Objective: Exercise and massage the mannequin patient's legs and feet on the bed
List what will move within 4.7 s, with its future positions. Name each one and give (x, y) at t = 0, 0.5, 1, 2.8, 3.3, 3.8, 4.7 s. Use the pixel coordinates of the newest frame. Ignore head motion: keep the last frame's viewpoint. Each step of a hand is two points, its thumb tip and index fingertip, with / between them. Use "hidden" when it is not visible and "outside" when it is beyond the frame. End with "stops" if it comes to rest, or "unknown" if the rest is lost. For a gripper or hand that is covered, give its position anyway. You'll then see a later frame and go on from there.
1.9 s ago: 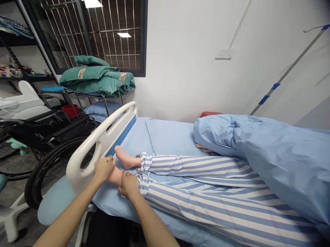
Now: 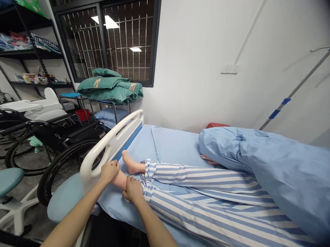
mannequin's right foot: (131, 164) (131, 164) (128, 158) stops
right hand: (126, 192)/(128, 180) (127, 175)/(129, 164) (128, 171)/(133, 163) stops

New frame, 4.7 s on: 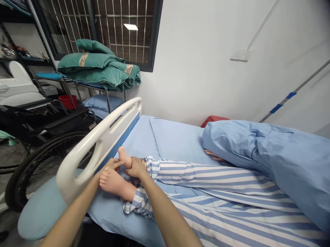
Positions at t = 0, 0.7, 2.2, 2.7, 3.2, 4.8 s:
left hand: (112, 170)/(115, 170) (119, 181)/(114, 178) (116, 185)/(113, 181) (118, 183)/(116, 179) (118, 186)/(116, 181) (120, 195)/(119, 202)
right hand: (127, 172)/(132, 162) (118, 200)/(123, 184) (121, 198)/(125, 183) unknown

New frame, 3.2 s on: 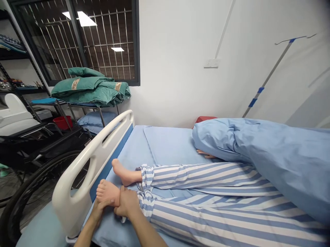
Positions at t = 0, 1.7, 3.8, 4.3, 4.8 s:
left hand: (113, 199)/(112, 194) (115, 207)/(116, 215) unknown

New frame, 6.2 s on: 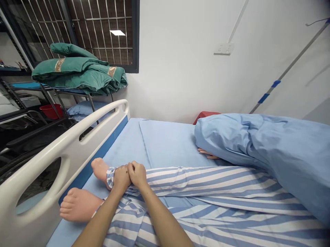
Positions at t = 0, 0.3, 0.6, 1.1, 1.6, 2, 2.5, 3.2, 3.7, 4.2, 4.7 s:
left hand: (129, 171)/(130, 171) (130, 169)/(130, 171) (135, 155)/(135, 164) (137, 161)/(139, 167) (141, 164)/(141, 170) (148, 153)/(146, 161) (148, 160)/(149, 165) (149, 159)/(150, 163) (156, 149)/(159, 156) (158, 155)/(160, 160) (161, 156)/(164, 161)
right hand: (130, 164)/(130, 172) (132, 162)/(132, 171) (139, 156)/(138, 165) (141, 156)/(142, 163) (145, 159)/(146, 167) (152, 155)/(149, 164) (153, 154)/(151, 163) (154, 157)/(152, 166) (163, 151)/(161, 162) (161, 152)/(160, 161) (167, 154)/(165, 163)

